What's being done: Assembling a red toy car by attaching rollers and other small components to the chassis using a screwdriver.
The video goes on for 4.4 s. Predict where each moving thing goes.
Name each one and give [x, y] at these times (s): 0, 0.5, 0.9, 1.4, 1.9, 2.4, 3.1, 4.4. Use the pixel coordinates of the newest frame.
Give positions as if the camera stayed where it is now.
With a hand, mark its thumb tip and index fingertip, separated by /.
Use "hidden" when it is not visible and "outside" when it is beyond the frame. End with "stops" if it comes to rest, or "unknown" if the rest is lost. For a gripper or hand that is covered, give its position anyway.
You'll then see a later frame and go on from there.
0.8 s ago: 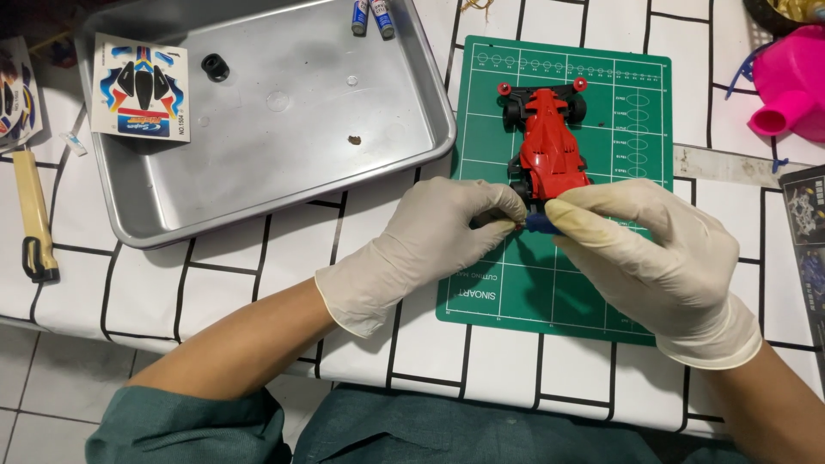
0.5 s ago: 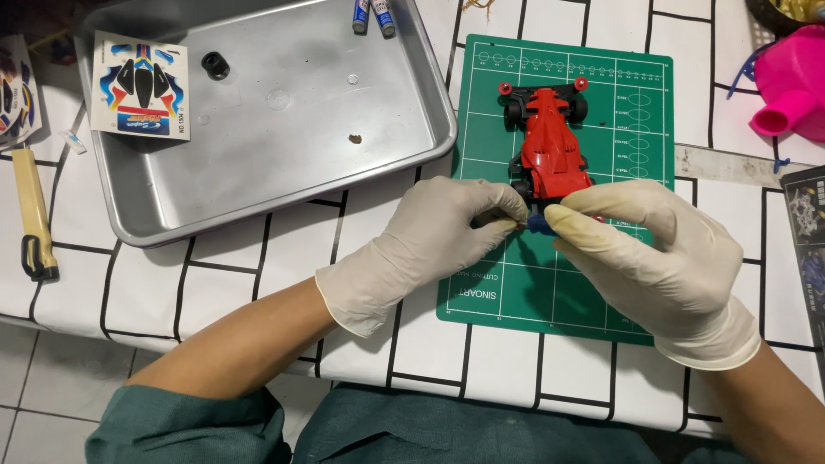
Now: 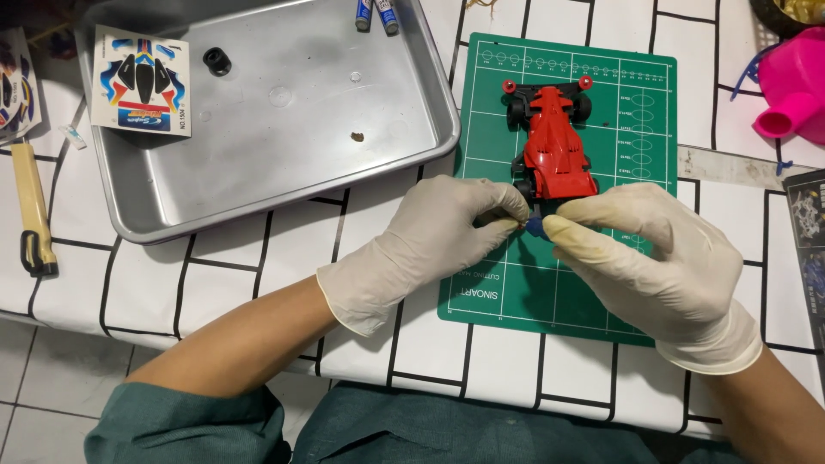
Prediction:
blue-handled screwdriver: [536, 226] [538, 226] [537, 227] [537, 228] [538, 227] [536, 229] [541, 230] [558, 210]
left hand: [516, 225]/[524, 215] [516, 224]/[524, 216] [518, 224]/[523, 216] [517, 224]/[524, 216] [516, 225]/[524, 216] [516, 223]/[525, 215] [517, 223]/[526, 219] [555, 213]/[553, 194]
right hand: [552, 226]/[554, 219] [560, 225]/[557, 220] [547, 233]/[554, 224] [562, 233]/[552, 229] [558, 245]/[553, 229] [555, 241]/[551, 231] [566, 226]/[565, 219] [550, 256]/[587, 234]

